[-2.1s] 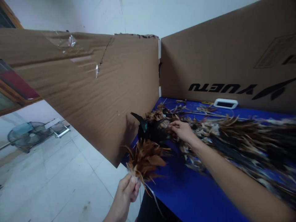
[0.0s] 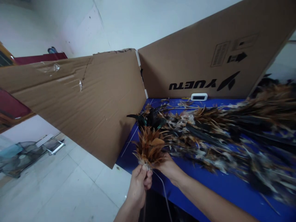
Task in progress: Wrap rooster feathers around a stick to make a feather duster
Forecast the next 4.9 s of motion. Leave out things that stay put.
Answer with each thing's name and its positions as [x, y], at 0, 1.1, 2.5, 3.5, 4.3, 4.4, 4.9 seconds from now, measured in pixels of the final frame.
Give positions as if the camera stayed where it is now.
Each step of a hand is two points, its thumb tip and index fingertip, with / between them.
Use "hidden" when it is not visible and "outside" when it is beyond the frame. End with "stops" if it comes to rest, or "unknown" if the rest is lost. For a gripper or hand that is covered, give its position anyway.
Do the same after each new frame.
brown and black feather duster: [149, 143] [130, 141] [128, 141] [141, 143] [144, 143] [144, 144] [150, 145]
white binding string: [163, 187] [163, 187] [163, 187] [163, 187] [163, 187] [163, 187] [155, 168]
left hand: [147, 164]/[146, 173] [128, 160]/[127, 169] [129, 161]/[127, 168] [140, 164]/[138, 171] [142, 163]/[140, 170] [142, 162]/[140, 170] [147, 163]/[146, 171]
right hand: [147, 161]/[145, 156] [154, 127]/[152, 129] [151, 122]/[150, 122] [150, 163]/[148, 169] [148, 161]/[147, 159] [148, 162]/[146, 158] [155, 168]/[158, 177]

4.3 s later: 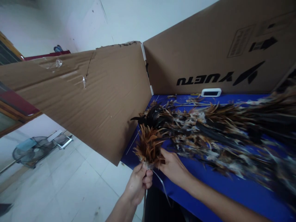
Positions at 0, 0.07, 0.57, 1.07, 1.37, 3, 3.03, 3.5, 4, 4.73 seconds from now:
brown and black feather duster: [149, 142] [150, 142] [156, 144] [158, 143] [171, 149] [161, 147] [160, 145] [184, 150] [207, 156] [195, 156]
white binding string: [162, 183] [162, 183] [162, 169] [163, 174] [170, 181] hidden hidden hidden outside outside
left hand: [148, 162]/[146, 169] [148, 162]/[146, 169] [153, 163]/[152, 171] [152, 160]/[152, 168] [157, 168]/[160, 169] [151, 167]/[150, 178] [151, 166]/[150, 177] [170, 171]/[166, 184] [190, 181]/[182, 193] [180, 172]/[176, 185]
right hand: [155, 161]/[153, 159] [154, 162]/[152, 158] [162, 169]/[165, 178] [176, 183]/[173, 193] [199, 204]/[183, 206] unknown

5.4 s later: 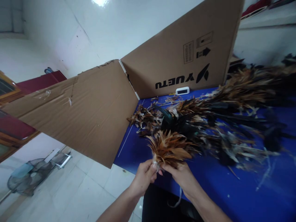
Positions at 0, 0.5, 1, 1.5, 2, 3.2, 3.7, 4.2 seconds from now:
brown and black feather duster: [169, 145] [169, 145] [172, 146] [172, 143] [171, 143] [189, 210] [178, 167] [156, 140]
white binding string: [180, 197] [184, 204] [178, 195] [182, 199] [168, 166] [164, 174] [165, 176] [165, 178]
left hand: [157, 163]/[159, 172] [157, 161]/[157, 169] [160, 163]/[163, 167] [159, 159]/[164, 163] [158, 158]/[164, 160] [158, 203]/[159, 190] [137, 173]/[141, 178] [146, 161]/[145, 171]
right hand: [162, 163]/[161, 160] [165, 166]/[173, 172] [164, 161]/[170, 166] [165, 163]/[167, 166] [167, 166]/[167, 169] [164, 153]/[164, 157] unknown

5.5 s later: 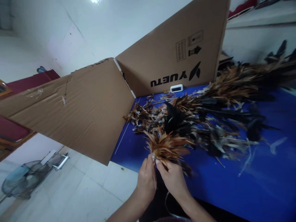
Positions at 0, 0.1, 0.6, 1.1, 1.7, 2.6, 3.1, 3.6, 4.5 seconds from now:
brown and black feather duster: [167, 144] [167, 144] [170, 139] [174, 141] [173, 144] [179, 138] [183, 139] [181, 129] [178, 129]
white binding string: [166, 202] [166, 202] [168, 202] [172, 199] [177, 200] [169, 197] [183, 205] [179, 194] [178, 190]
left hand: [153, 165]/[153, 153] [153, 165]/[152, 152] [154, 167]/[155, 153] [160, 161]/[160, 162] [161, 162]/[159, 174] [164, 163]/[168, 163] [169, 161]/[172, 167] [164, 152]/[168, 146] [163, 151]/[169, 156]
right hand: [157, 160]/[154, 164] [156, 159]/[153, 162] [157, 159]/[154, 158] [163, 160]/[163, 169] [164, 161]/[160, 159] [169, 161]/[168, 167] [172, 162]/[166, 162] [168, 150]/[165, 150] [166, 152]/[167, 150]

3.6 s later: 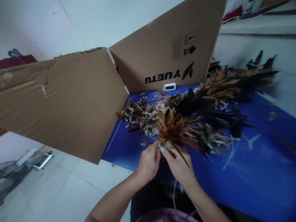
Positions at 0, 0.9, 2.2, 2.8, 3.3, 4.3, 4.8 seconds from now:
brown and black feather duster: [176, 126] [173, 126] [156, 115] [151, 112] [136, 105] [129, 123] [110, 128]
white binding string: [174, 191] [157, 179] [166, 133] [163, 170] stops
left hand: [159, 149]/[162, 143] [158, 148]/[164, 153] [151, 136]/[151, 142] [147, 130]/[146, 135] [137, 124]/[135, 128] [121, 144]/[126, 145] [108, 148]/[111, 150]
right hand: [163, 147]/[160, 147] [161, 149]/[161, 147] [189, 139]/[182, 135] [174, 189]/[169, 184] [187, 139]/[187, 137] [143, 131]/[141, 133] [121, 122]/[120, 119]

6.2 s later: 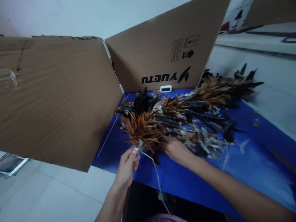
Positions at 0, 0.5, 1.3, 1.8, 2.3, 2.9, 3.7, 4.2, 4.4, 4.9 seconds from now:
brown and black feather duster: [141, 127] [153, 128] [164, 136] [166, 137] [161, 137] [131, 130] [126, 132] [121, 134] [123, 133] [132, 132]
left hand: [138, 149]/[136, 156] [149, 150]/[148, 157] [156, 155]/[159, 163] [156, 160]/[161, 161] [155, 162]/[158, 158] [133, 156]/[130, 160] [127, 157]/[123, 162] [123, 158]/[119, 163] [125, 157]/[122, 162] [133, 156]/[129, 161]
right hand: [163, 147]/[161, 149] [196, 150]/[199, 152] [159, 160]/[162, 165] [160, 158]/[161, 164] unknown

